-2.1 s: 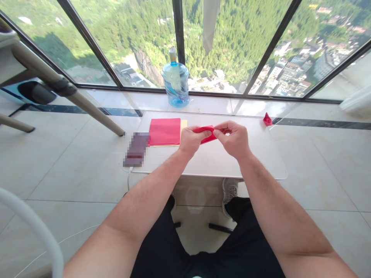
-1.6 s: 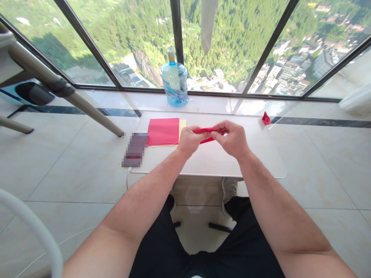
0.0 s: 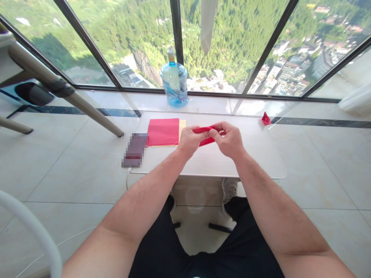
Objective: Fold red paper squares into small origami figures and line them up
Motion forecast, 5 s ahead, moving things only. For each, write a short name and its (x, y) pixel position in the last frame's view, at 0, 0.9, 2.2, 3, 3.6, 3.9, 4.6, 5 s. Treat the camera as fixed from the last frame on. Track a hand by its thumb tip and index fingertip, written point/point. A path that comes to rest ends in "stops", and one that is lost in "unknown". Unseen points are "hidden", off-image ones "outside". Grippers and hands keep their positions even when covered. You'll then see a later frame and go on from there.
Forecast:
partly folded red origami paper: (206, 135) (209, 139) (207, 134) (208, 141) (209, 143) (209, 143) (212, 140) (213, 139)
left hand: (215, 132)/(210, 131) (219, 136)/(209, 138) (212, 130)/(204, 130) (218, 137)/(208, 138) (217, 142)/(208, 142) (217, 142)/(208, 141) (213, 135)/(208, 136) (214, 139)/(209, 140)

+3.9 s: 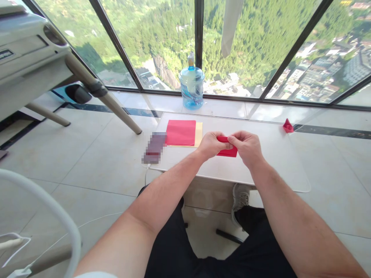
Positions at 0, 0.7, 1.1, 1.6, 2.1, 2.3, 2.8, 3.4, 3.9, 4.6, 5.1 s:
partly folded red origami paper: (227, 147) (230, 144) (232, 143) (228, 135) (228, 129) (226, 129) (226, 134) (229, 133) (230, 136) (232, 139) (230, 135)
left hand: (236, 147)/(226, 145) (232, 139)/(226, 140) (232, 143)/(227, 143) (226, 134)/(220, 136) (227, 136)/(223, 138) (228, 141)/(226, 140) (224, 142)/(224, 134) (224, 137)/(222, 127) (226, 139)/(223, 132) (229, 140)/(227, 134) (226, 135)/(223, 130)
right hand: (227, 137)/(229, 139) (232, 134)/(233, 137) (233, 133)/(234, 137) (230, 135)/(234, 139) (231, 135)/(234, 140) (230, 136)/(232, 139) (232, 137)/(235, 129) (235, 136)/(238, 130) (233, 139)/(235, 136) (231, 138)/(233, 138) (239, 139)/(235, 132)

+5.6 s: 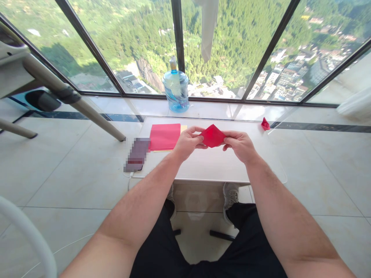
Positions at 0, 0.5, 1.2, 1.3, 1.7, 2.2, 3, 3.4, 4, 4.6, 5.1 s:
left hand: (208, 137)/(206, 132) (206, 140)/(206, 132) (204, 140)/(208, 133) (204, 140)/(208, 133) (204, 139)/(207, 135) (203, 139)/(203, 137) (213, 137)/(213, 139) stops
right hand: (223, 140)/(216, 133) (223, 139)/(217, 133) (223, 140)/(217, 135) (224, 140)/(217, 135) (224, 141)/(217, 135) (224, 141)/(219, 140) (222, 141)/(215, 141) (221, 141)/(216, 141) (218, 135)/(218, 136) (219, 134)/(219, 137) (217, 135)/(218, 139)

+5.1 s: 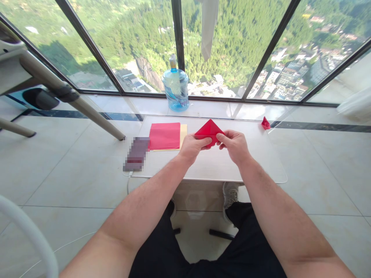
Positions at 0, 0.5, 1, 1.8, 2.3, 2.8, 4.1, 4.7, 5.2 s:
left hand: (214, 139)/(212, 136) (215, 138)/(212, 136) (216, 140)/(214, 140) (209, 132)/(205, 135) (207, 131)/(203, 135) (206, 132)/(202, 136) (214, 141)/(210, 139) (212, 138)/(209, 135) (214, 142)/(211, 139)
right hand: (217, 134)/(218, 138) (215, 136)/(216, 139) (214, 137)/(213, 139) (211, 138)/(210, 137) (211, 139)/(209, 138) (210, 140)/(209, 139) (212, 142)/(215, 146) (217, 138)/(219, 142) (219, 136)/(221, 141)

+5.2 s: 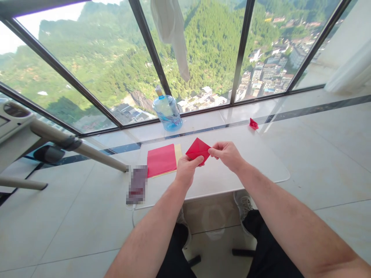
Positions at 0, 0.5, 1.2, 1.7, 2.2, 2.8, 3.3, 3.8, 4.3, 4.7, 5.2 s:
partly folded red origami paper: (198, 151) (194, 147) (207, 153) (208, 154) (205, 158) (205, 160) (204, 160) (202, 161) (200, 159) stops
left hand: (204, 157)/(203, 154) (196, 153)/(196, 154) (199, 154)/(198, 155) (198, 155)/(199, 156) (196, 158)/(198, 155) (195, 157)/(196, 154) (196, 154)/(195, 154) (197, 155)/(195, 154) (196, 155)/(194, 155) (195, 153)/(192, 152) (201, 157)/(200, 156)
right hand: (208, 150)/(212, 154) (204, 148)/(207, 150) (207, 155)/(205, 153) (207, 156)/(206, 154) (207, 158)/(203, 157) (211, 159)/(202, 155) (212, 161)/(199, 158) (210, 162)/(201, 162) (208, 157)/(201, 153) (205, 152)/(204, 148) (204, 155)/(204, 153)

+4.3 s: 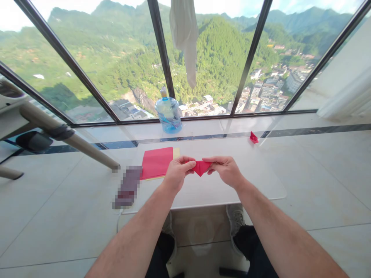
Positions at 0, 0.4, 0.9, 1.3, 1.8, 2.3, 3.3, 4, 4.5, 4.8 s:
left hand: (198, 162)/(194, 162) (197, 160)/(193, 159) (201, 165)/(200, 164) (201, 165)/(200, 165) (202, 165)/(200, 165) (202, 164)/(199, 164) (204, 164)/(200, 167) (204, 164)/(201, 162) (204, 165)/(201, 168) (205, 167)/(202, 169)
right hand: (209, 166)/(202, 161) (207, 161)/(205, 156) (205, 163)/(204, 162) (206, 162)/(205, 162) (207, 160)/(205, 161) (209, 159)/(209, 161) (209, 158)/(211, 160) (208, 160)/(210, 161) (205, 164)/(207, 166) (205, 167)/(206, 169)

